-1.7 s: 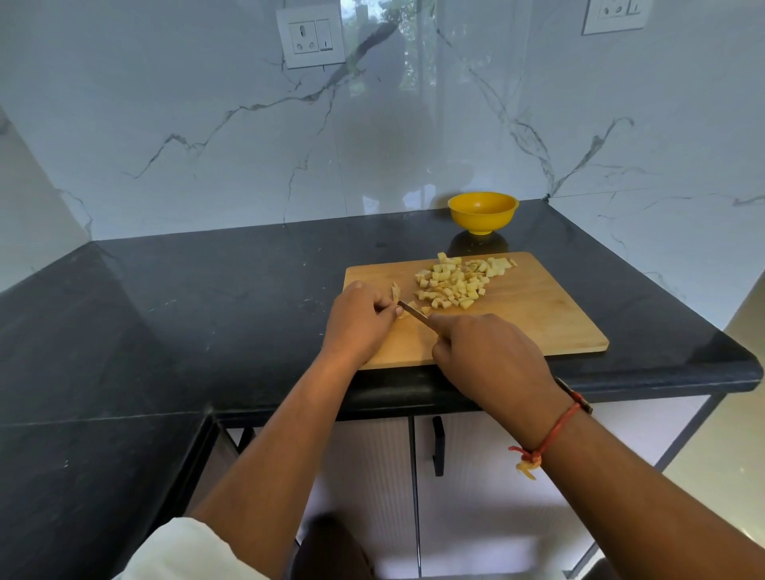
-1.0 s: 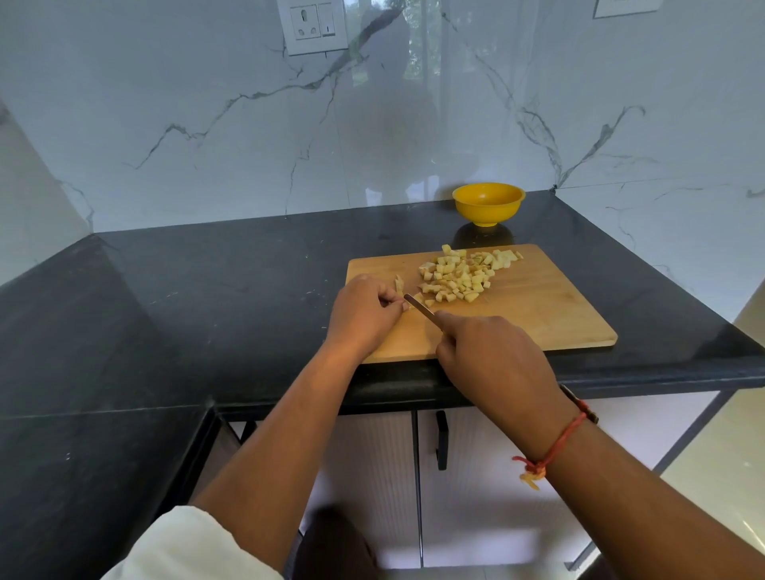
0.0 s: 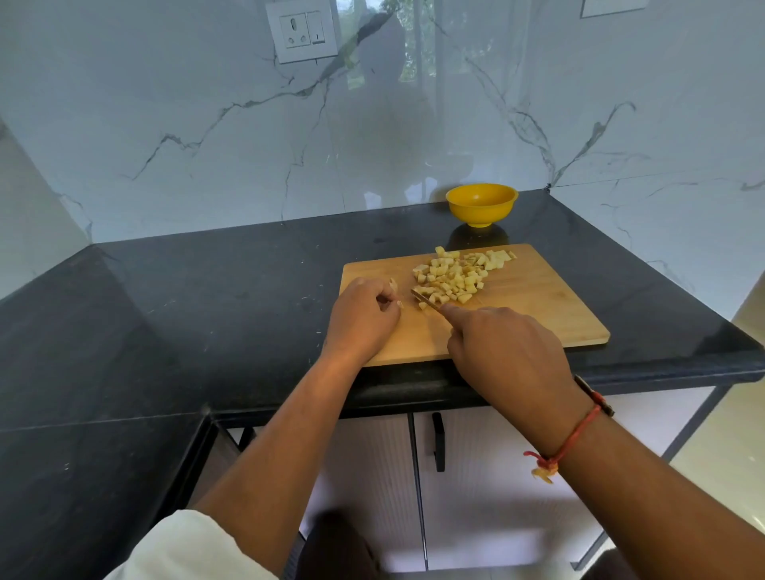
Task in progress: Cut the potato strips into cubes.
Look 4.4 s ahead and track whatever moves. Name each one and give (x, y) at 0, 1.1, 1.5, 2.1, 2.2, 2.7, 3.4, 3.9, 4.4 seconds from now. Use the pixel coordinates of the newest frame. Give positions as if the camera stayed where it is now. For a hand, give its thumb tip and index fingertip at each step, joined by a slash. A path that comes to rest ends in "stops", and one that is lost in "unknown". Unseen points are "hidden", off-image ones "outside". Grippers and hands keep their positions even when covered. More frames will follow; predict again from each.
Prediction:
knife with yellow handle: (436, 307) (439, 314) (436, 308) (436, 308) (430, 309) (414, 311) (417, 306) (404, 313) (411, 305)
left hand: (398, 302)/(400, 299) (403, 295)/(391, 282) (396, 283)/(392, 275) (378, 293)/(384, 288) (382, 300)/(388, 293) (384, 298)/(388, 293) (386, 297)/(385, 296) (381, 298)/(385, 299) (384, 297)/(383, 292)
right hand: (451, 317)/(432, 288) (449, 317)/(433, 302) (446, 317)/(432, 293) (443, 314)/(430, 292) (437, 314)/(424, 289) (421, 313)/(404, 291) (430, 310)/(414, 278) (413, 321)/(398, 299) (424, 310)/(408, 279)

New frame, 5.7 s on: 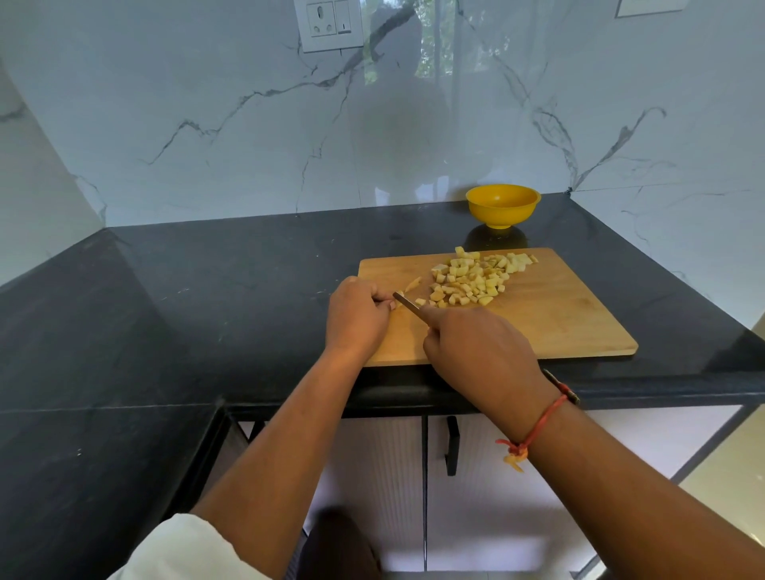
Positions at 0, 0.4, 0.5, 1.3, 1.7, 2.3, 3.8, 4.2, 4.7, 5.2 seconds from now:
knife with yellow handle: (421, 313) (423, 315) (428, 316) (465, 276) (460, 284) (438, 291) (425, 304) (422, 306) (422, 302) (416, 306)
thin potato strip: (411, 286) (411, 286) (411, 286) (414, 283) (416, 282) (404, 291) (400, 297) stops
left hand: (392, 297)/(393, 297) (393, 296)/(394, 300) (394, 296)/(395, 300) (446, 292)/(443, 284) (417, 278)/(409, 275) (400, 291)/(401, 288) (397, 288)/(400, 287) (398, 289)/(399, 292) (394, 291)/(396, 293) (393, 292)/(396, 299)
right hand: (429, 317)/(413, 291) (439, 321)/(416, 297) (445, 325)/(420, 298) (466, 285)/(463, 255) (464, 289)/(460, 260) (447, 298)/(438, 272) (432, 306)/(418, 284) (430, 310)/(419, 298) (430, 303)/(416, 282) (417, 309)/(412, 300)

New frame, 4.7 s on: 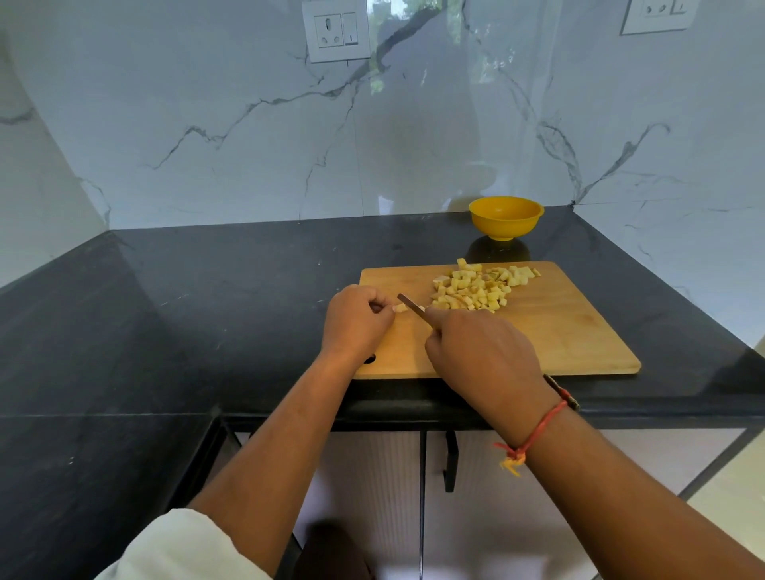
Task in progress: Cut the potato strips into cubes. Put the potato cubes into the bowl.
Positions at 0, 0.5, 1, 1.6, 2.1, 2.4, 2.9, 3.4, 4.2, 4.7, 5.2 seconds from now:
knife with yellow handle: (423, 315) (416, 319) (440, 301) (485, 289) (492, 287) (461, 278) (339, 273) (349, 306) stops
yellow plastic bowl: (506, 218) (506, 218) (506, 218) (506, 218) (506, 218) (506, 218) (506, 218) (506, 218) (511, 212) (505, 218) (491, 233)
left hand: (395, 302)/(397, 304) (394, 303)/(397, 310) (393, 302)/(394, 307) (424, 312)/(421, 294) (437, 308)/(434, 286) (430, 285)/(435, 285) (334, 262)/(341, 278) (351, 290)/(348, 302) (497, 227)/(489, 208) (488, 227)/(482, 223) (473, 245)/(457, 214)
right hand: (431, 316)/(417, 294) (417, 321)/(413, 312) (456, 308)/(440, 282) (489, 294)/(484, 274) (494, 290)/(488, 268) (463, 286)/(461, 268) (462, 253)/(459, 250) (517, 266)/(508, 274) (543, 238)/(532, 247) (540, 244)/(532, 248) (512, 263)/(512, 264)

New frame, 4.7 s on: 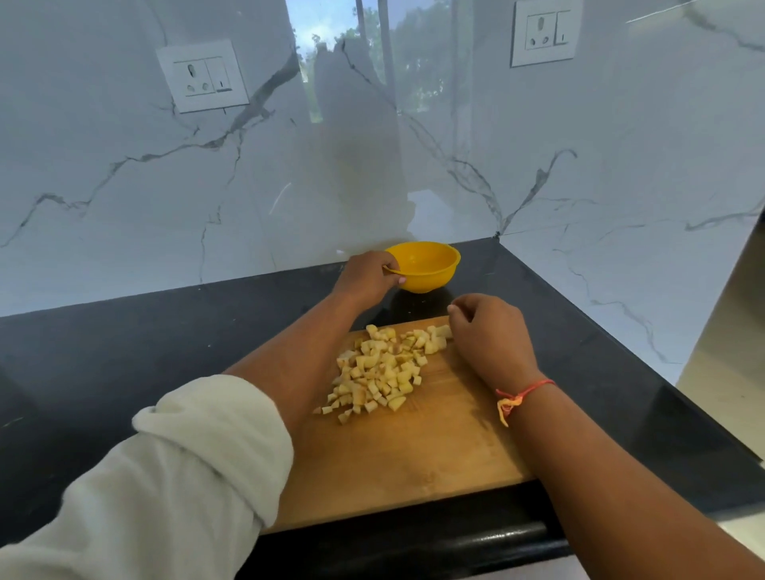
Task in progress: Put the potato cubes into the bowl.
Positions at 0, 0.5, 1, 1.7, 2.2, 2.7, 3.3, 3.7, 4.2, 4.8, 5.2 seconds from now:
yellow plastic bowl: (422, 265) (401, 291) stops
pile of potato cubes: (380, 368) (380, 368) (390, 377) (385, 383) (381, 379) (378, 348) (390, 279) (397, 250) (388, 380) stops
left hand: (402, 280)/(396, 275) (380, 309)/(361, 273) (393, 337)/(386, 338) (384, 331)/(386, 354) (387, 311)/(379, 351) (365, 288)/(369, 329) (364, 251)/(370, 256) (387, 228)/(397, 239) (388, 223)/(399, 238) (382, 296)/(388, 308) (382, 363)/(389, 369)
right hand: (455, 300)/(448, 304) (426, 326)/(429, 324) (399, 333)/(406, 351) (388, 339)/(397, 356) (385, 324)/(408, 357) (402, 301)/(418, 330) (421, 242)/(416, 260) (410, 225)/(400, 241) (408, 233)/(405, 250) (408, 287)/(416, 321) (385, 370)/(383, 371)

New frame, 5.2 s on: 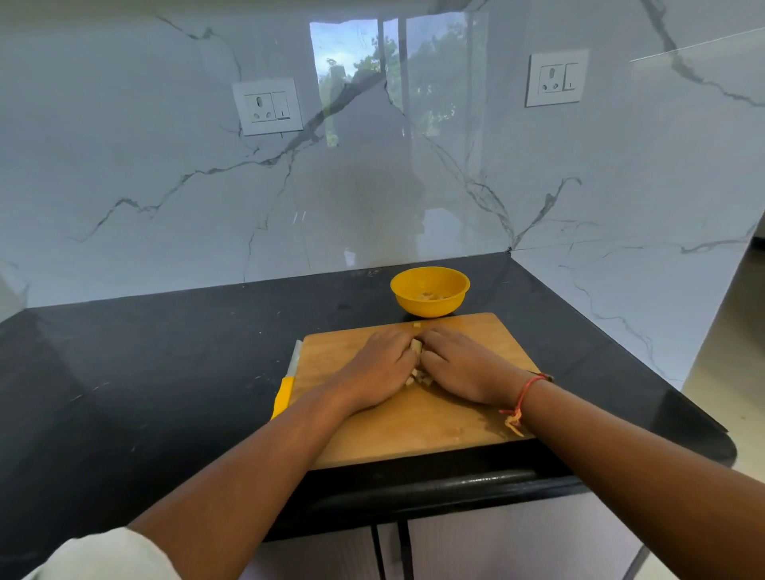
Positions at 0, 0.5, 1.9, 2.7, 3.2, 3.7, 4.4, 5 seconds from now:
pile of potato cubes: (417, 362) (421, 367) (422, 309) (433, 250) (414, 365) (414, 365) (416, 357) (419, 341)
left hand: (416, 347)/(419, 354) (419, 341)/(416, 346) (409, 285)/(413, 297) (417, 236)/(429, 250) (409, 239)/(423, 253) (418, 317)/(409, 302) (417, 379)/(414, 348) (416, 357)/(415, 340)
right hand: (419, 352)/(415, 356) (416, 349)/(417, 352) (432, 284)/(431, 302) (444, 238)/(433, 247) (435, 234)/(419, 255) (427, 324)/(447, 336) (417, 382)/(417, 345) (421, 358)/(418, 343)

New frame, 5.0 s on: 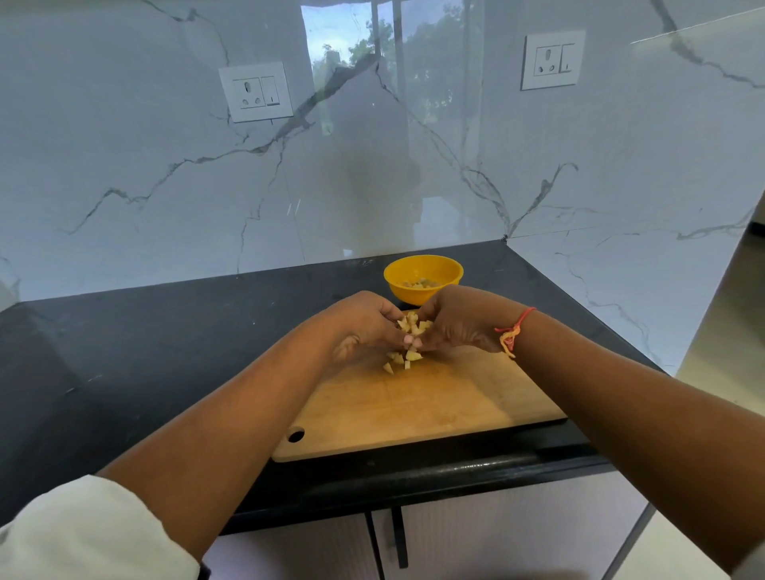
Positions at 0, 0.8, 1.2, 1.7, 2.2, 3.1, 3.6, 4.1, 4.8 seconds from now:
pile of potato cubes: (412, 329) (427, 259) (421, 275) (408, 350) (408, 350) (407, 352) (406, 356) (405, 351) (411, 319)
left hand: (410, 345)/(408, 328) (420, 273)/(420, 264) (413, 272)/(416, 270) (418, 267)/(420, 257) (406, 281)/(412, 273) (389, 337)/(408, 340) (397, 368)/(408, 348) (406, 359)/(409, 345) (410, 324)/(411, 317)
right hand: (415, 346)/(411, 331) (433, 276)/(426, 265) (428, 269)/(429, 266) (432, 254)/(436, 257) (440, 287)/(430, 284) (430, 333)/(409, 339) (413, 371)/(409, 344) (407, 357)/(409, 345) (411, 323)/(407, 318)

